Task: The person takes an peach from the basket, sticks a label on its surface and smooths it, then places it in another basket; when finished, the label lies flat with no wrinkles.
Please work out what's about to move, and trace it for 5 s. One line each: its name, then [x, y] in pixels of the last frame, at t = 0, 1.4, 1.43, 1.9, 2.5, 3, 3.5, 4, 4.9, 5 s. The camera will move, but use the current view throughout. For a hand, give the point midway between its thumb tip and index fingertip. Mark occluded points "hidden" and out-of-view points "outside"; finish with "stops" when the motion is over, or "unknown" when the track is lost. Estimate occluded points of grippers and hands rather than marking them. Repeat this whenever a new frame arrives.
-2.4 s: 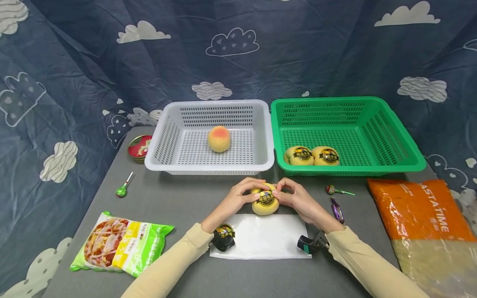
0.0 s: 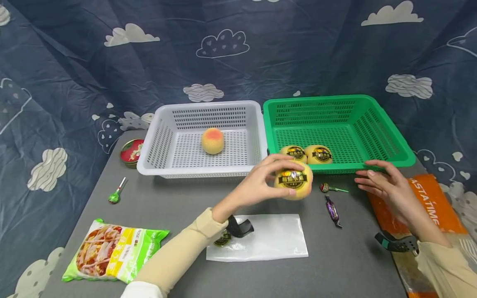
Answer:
yellow peach: [294, 180] [289, 137] [290, 137] [286, 137] stops
yellow peach with red blush: [213, 141] [213, 141] [213, 141] [213, 141] [213, 141] [213, 141] [213, 143] [221, 135] [258, 173] [260, 185]
left hand: [304, 180] [303, 128] [303, 127] [290, 109] [214, 165] [203, 162] stops
right hand: [370, 168] [376, 164] [376, 164] [376, 163] [296, 114] [222, 116] [214, 140] [224, 129] [262, 167] [263, 179]

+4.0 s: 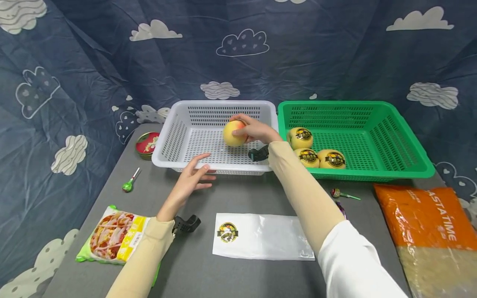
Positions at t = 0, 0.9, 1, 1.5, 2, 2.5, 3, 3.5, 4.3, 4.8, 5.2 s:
yellow peach with red blush: [236, 133] [272, 173] [273, 185] [265, 197] stops
round black and gold sticker label: [227, 233] [227, 233] [227, 233] [227, 233] [227, 233] [227, 233] [229, 234] [250, 202] [265, 196] stops
left hand: [217, 159] [217, 160] [217, 160] [217, 160] [220, 163] [242, 230] [237, 236] [260, 203] [273, 191] stops
right hand: [238, 128] [276, 168] [276, 180] [268, 194] [275, 194] [292, 230] [292, 243] [291, 240] [280, 196] [276, 193] [279, 189]

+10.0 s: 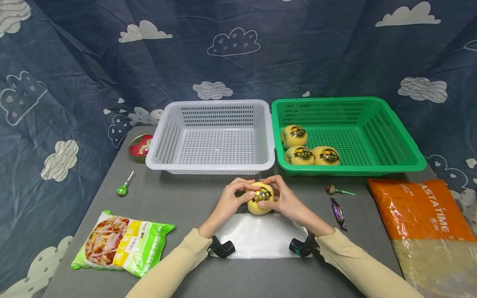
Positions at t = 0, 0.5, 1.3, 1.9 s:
yellow peach with red blush: [260, 199] [260, 199] [331, 135] [326, 132]
round black and gold sticker label: [262, 195] [261, 196] [332, 128] [329, 126]
left hand: [263, 189] [271, 196] [346, 128] [338, 127]
right hand: [267, 190] [277, 188] [383, 168] [381, 168]

